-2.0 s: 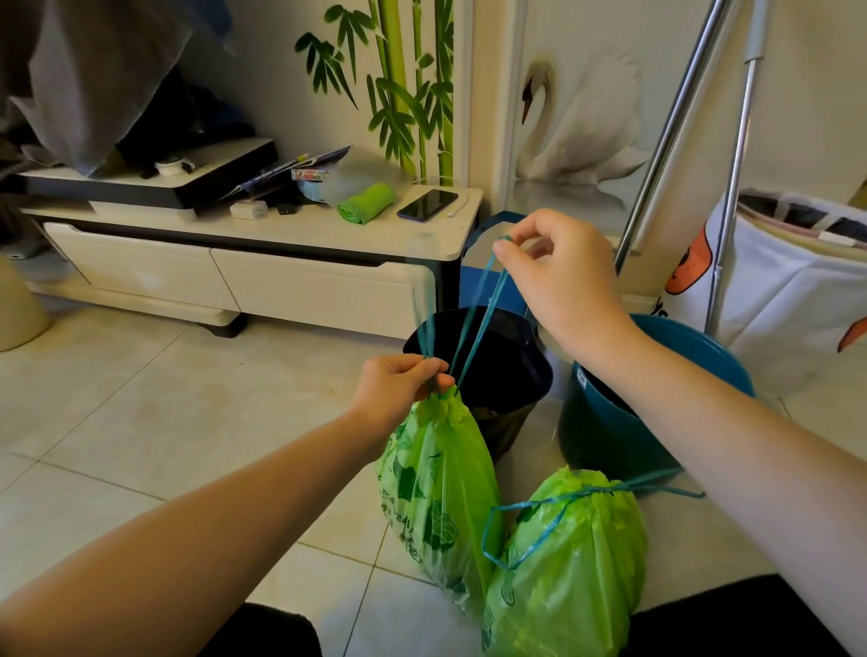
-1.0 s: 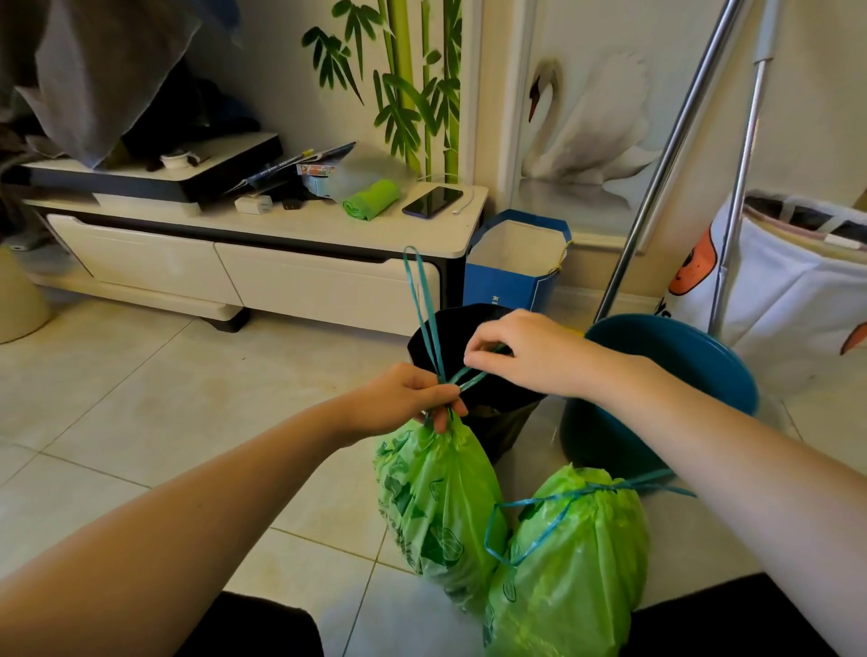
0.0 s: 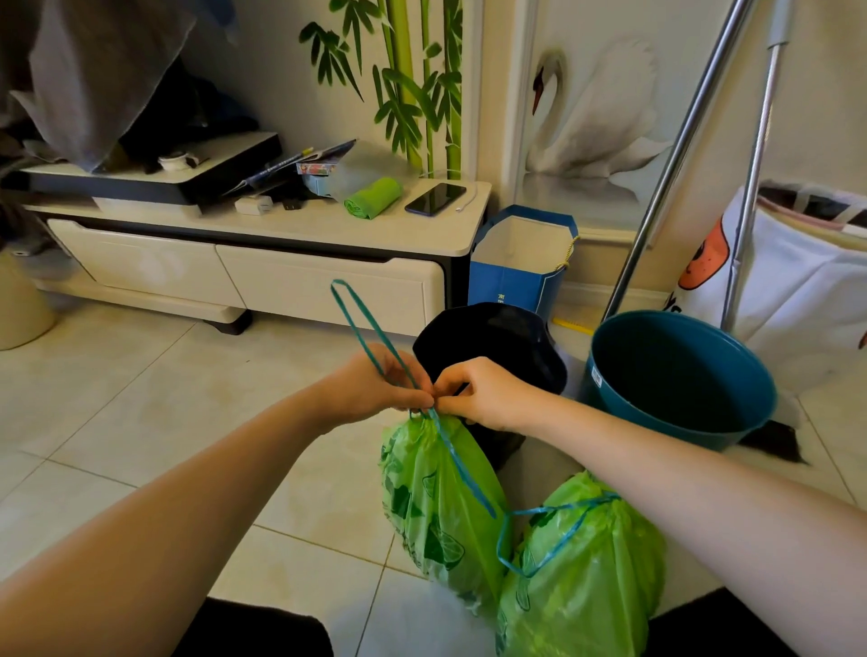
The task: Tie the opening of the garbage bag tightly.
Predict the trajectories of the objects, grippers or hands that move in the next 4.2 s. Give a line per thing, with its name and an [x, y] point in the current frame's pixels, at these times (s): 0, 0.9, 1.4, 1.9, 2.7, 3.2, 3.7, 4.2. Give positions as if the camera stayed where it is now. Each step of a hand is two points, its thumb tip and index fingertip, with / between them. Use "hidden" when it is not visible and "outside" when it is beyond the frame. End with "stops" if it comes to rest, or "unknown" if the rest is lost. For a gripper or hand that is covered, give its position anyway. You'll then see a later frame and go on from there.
left hand: [429, 402]/[427, 396] [433, 387]/[424, 386] [424, 387]/[416, 389] [410, 380]/[409, 389] [336, 360]/[341, 363] [397, 294]/[416, 286] [468, 312]/[488, 324] [480, 320]/[492, 337]
right hand: [435, 404]/[428, 404] [434, 393]/[426, 397] [453, 377]/[458, 387] [476, 331]/[468, 338] [522, 325]/[526, 331] [477, 316]/[456, 296] [477, 343]/[467, 320] [698, 456]/[663, 458]

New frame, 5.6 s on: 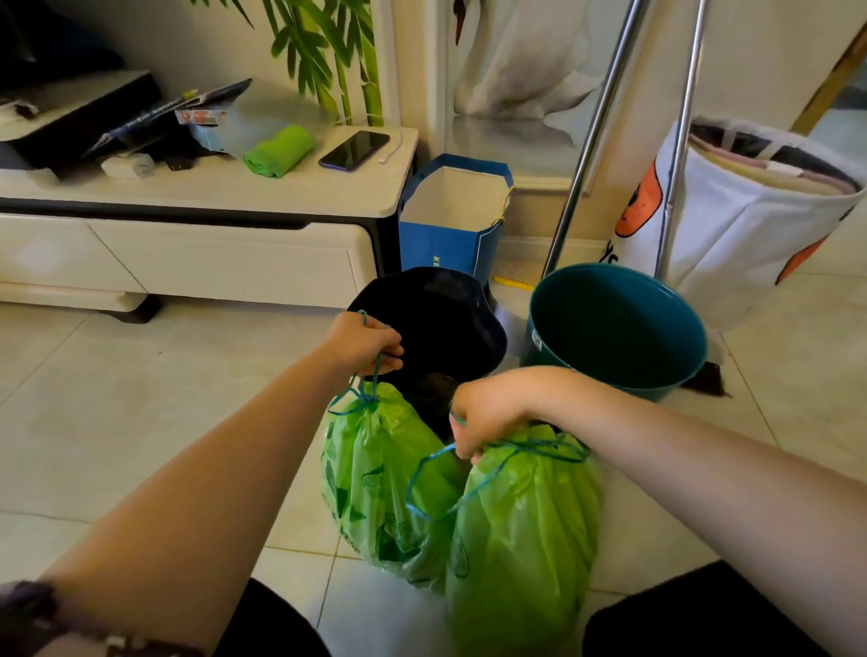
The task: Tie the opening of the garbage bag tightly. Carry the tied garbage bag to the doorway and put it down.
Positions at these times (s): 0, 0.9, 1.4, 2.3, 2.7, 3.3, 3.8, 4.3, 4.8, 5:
green drawstring garbage bag: [386, 481] [523, 369] hidden hidden hidden hidden hidden hidden hidden hidden
green drawstring garbage bag: [526, 542] [753, 406] hidden hidden hidden hidden hidden hidden hidden hidden
left hand: [399, 338]/[394, 337] [506, 365]/[503, 372] unknown
right hand: [464, 452]/[476, 455] outside unknown

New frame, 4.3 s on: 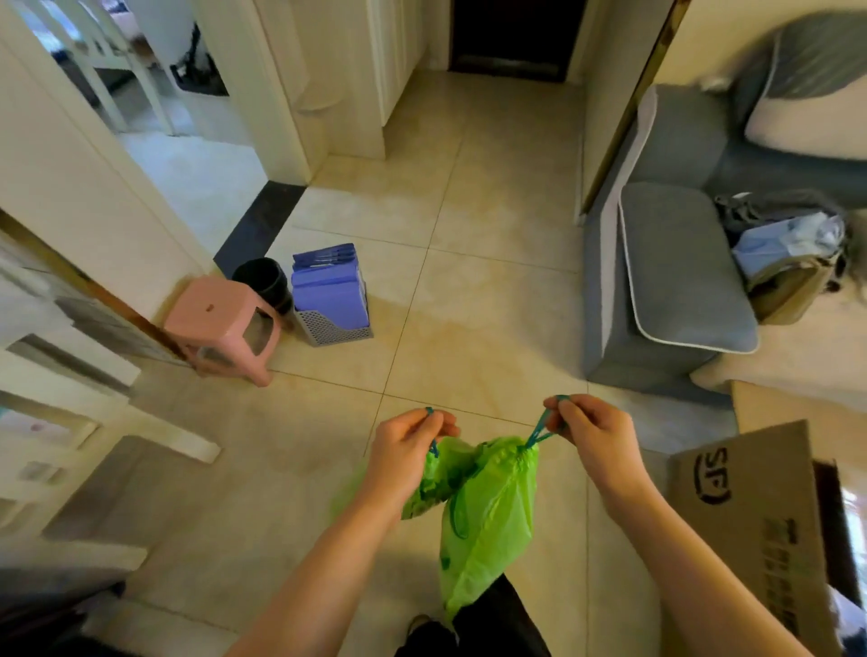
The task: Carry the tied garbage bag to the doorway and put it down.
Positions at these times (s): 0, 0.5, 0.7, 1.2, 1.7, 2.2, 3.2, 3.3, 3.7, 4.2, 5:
green drawstring garbage bag: [436, 474] [469, 253] [472, 201] [475, 99] [493, 35] outside outside outside outside outside outside
green drawstring garbage bag: [490, 517] [517, 273] [520, 217] [516, 103] [521, 42] outside outside outside outside outside outside
left hand: [437, 417]/[456, 424] [451, 214]/[466, 210] [463, 165]/[476, 162] [485, 69]/[495, 63] [493, 12]/[502, 7] outside outside outside outside outside outside
right hand: [564, 406]/[547, 409] [550, 202]/[538, 201] [545, 159]/[534, 158] [543, 60]/[533, 59] [535, 9]/[529, 5] outside outside outside outside outside outside

